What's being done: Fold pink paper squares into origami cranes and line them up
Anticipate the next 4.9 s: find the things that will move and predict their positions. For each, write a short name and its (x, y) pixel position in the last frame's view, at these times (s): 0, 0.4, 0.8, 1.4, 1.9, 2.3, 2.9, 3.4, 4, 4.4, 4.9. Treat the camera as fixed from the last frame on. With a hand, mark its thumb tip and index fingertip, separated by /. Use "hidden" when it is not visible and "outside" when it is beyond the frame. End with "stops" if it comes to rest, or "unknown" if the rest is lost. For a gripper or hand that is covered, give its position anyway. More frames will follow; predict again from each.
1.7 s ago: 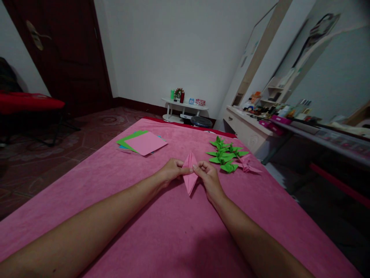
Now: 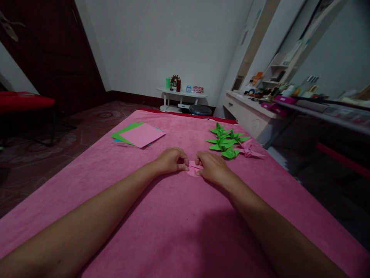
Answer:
left hand: (189, 170)/(187, 167) (187, 168)/(187, 166) (185, 167)/(185, 166) (184, 164)/(185, 165) (190, 171)/(186, 164) (187, 169)/(187, 166) (187, 167)/(183, 168) (186, 166)/(182, 166) (186, 165)/(182, 166) (184, 164)/(181, 164) (182, 163)/(186, 164)
right hand: (200, 171)/(197, 164) (200, 173)/(195, 170) (188, 171)/(196, 169) (191, 172)/(195, 169) (192, 173)/(195, 169) (192, 173)/(195, 168) (192, 172)/(193, 169) (192, 172)/(194, 169) (191, 171)/(192, 170) (192, 172)/(191, 170) (197, 178)/(191, 169)

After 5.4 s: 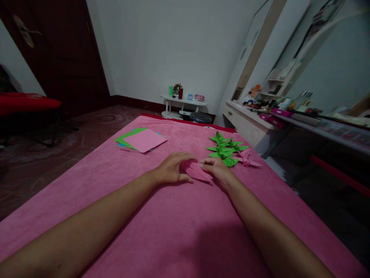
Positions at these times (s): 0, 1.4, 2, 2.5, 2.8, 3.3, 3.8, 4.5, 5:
pink diamond-folded origami paper: (197, 171) (197, 160) (197, 157) (196, 157) (195, 158) (195, 158) (194, 160) (188, 170) (196, 154)
left hand: (193, 183)/(197, 162) (196, 159)/(197, 156) (197, 159)/(193, 156) (197, 158)/(194, 155) (196, 158)/(193, 157) (195, 156)/(195, 159) (194, 158)/(195, 161) (191, 148)/(191, 146) (193, 149)/(195, 153)
right hand: (200, 166)/(198, 167) (201, 159)/(200, 162) (200, 158)/(200, 160) (200, 157)/(199, 159) (199, 158)/(198, 159) (200, 157)/(198, 157) (198, 158)/(197, 159) (198, 165)/(198, 169) (206, 154)/(206, 158)

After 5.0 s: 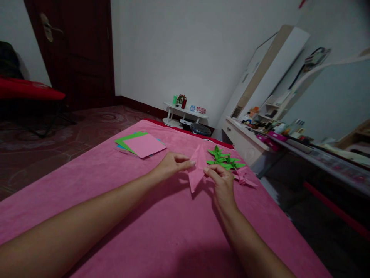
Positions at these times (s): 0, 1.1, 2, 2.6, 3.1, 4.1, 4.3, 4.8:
pink diamond-folded origami paper: (197, 168) (189, 164) (190, 166) (192, 165) (195, 164) (195, 165) (195, 168) (193, 172)
left hand: (195, 162)/(195, 166) (193, 166)/(189, 170) (193, 169)/(188, 175) (196, 170)/(190, 173) (192, 166)/(187, 164) (195, 172)/(190, 174) (195, 172)/(190, 173) (191, 164)/(189, 168)
right hand: (206, 169)/(206, 172) (190, 176)/(193, 183) (186, 179)/(187, 182) (196, 171)/(195, 176) (200, 170)/(199, 173) (201, 171)/(198, 171) (203, 169)/(202, 166) (199, 172)/(198, 173)

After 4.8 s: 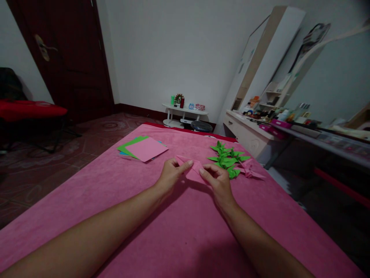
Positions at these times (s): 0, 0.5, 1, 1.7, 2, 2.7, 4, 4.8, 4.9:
pink diamond-folded origami paper: (195, 171) (193, 180) (187, 183) (203, 171) (197, 170) (197, 167) (191, 175) stops
left hand: (192, 163)/(191, 167) (191, 161)/(188, 169) (177, 152)/(192, 164) (197, 167)/(194, 173) (193, 164)/(188, 167) (194, 169)/(192, 175) (178, 170)/(179, 171) (187, 183)/(190, 183) (187, 183)/(190, 183)
right hand: (201, 170)/(200, 171) (198, 173)/(199, 177) (195, 178)/(197, 181) (200, 174)/(193, 178) (207, 164)/(202, 170) (199, 172)/(199, 178) (203, 176)/(204, 178) (195, 185)/(192, 181) (195, 184)/(192, 181)

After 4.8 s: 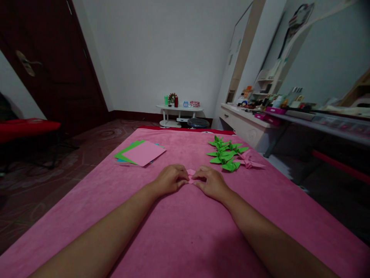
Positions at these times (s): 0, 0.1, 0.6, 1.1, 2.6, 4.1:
pink diamond-folded origami paper: (191, 176) (191, 176) (190, 175) (191, 176) (185, 187) (185, 186)
left hand: (187, 182)/(191, 182) (187, 182)/(190, 182) (188, 179)/(190, 181) (188, 176)/(188, 178) (179, 188)/(181, 194) (180, 186)/(178, 192)
right hand: (196, 183)/(193, 180) (196, 182)/(193, 180) (193, 181)/(192, 179) (195, 175)/(193, 178) (192, 191)/(194, 194) (194, 191)/(195, 193)

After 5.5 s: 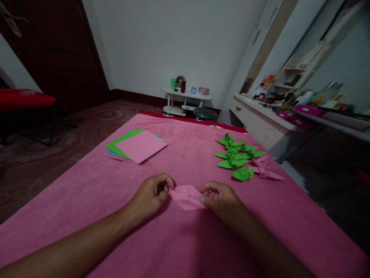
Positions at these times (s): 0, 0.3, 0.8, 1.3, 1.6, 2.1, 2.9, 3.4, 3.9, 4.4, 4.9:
pink diamond-folded origami paper: (188, 197) (190, 196) (194, 189) (187, 195) (184, 206) stops
left hand: (163, 196)/(173, 192) (168, 178)/(168, 172) (185, 178)/(191, 193) (192, 190)/(180, 196) (187, 199)/(176, 202) (178, 215)/(187, 214) (179, 213)/(182, 212) (179, 213)/(181, 212) (178, 209)/(181, 211) (177, 217)/(179, 217) (177, 210)/(178, 215)
right hand: (204, 200)/(202, 195) (203, 201)/(208, 203) (191, 206)/(192, 209) (209, 213)/(222, 218) (201, 215)/(191, 210) (194, 214)/(190, 214) (193, 212)/(190, 214) (191, 212)/(188, 215) (194, 209)/(193, 213) (192, 213)/(189, 215) (193, 211)/(194, 214)

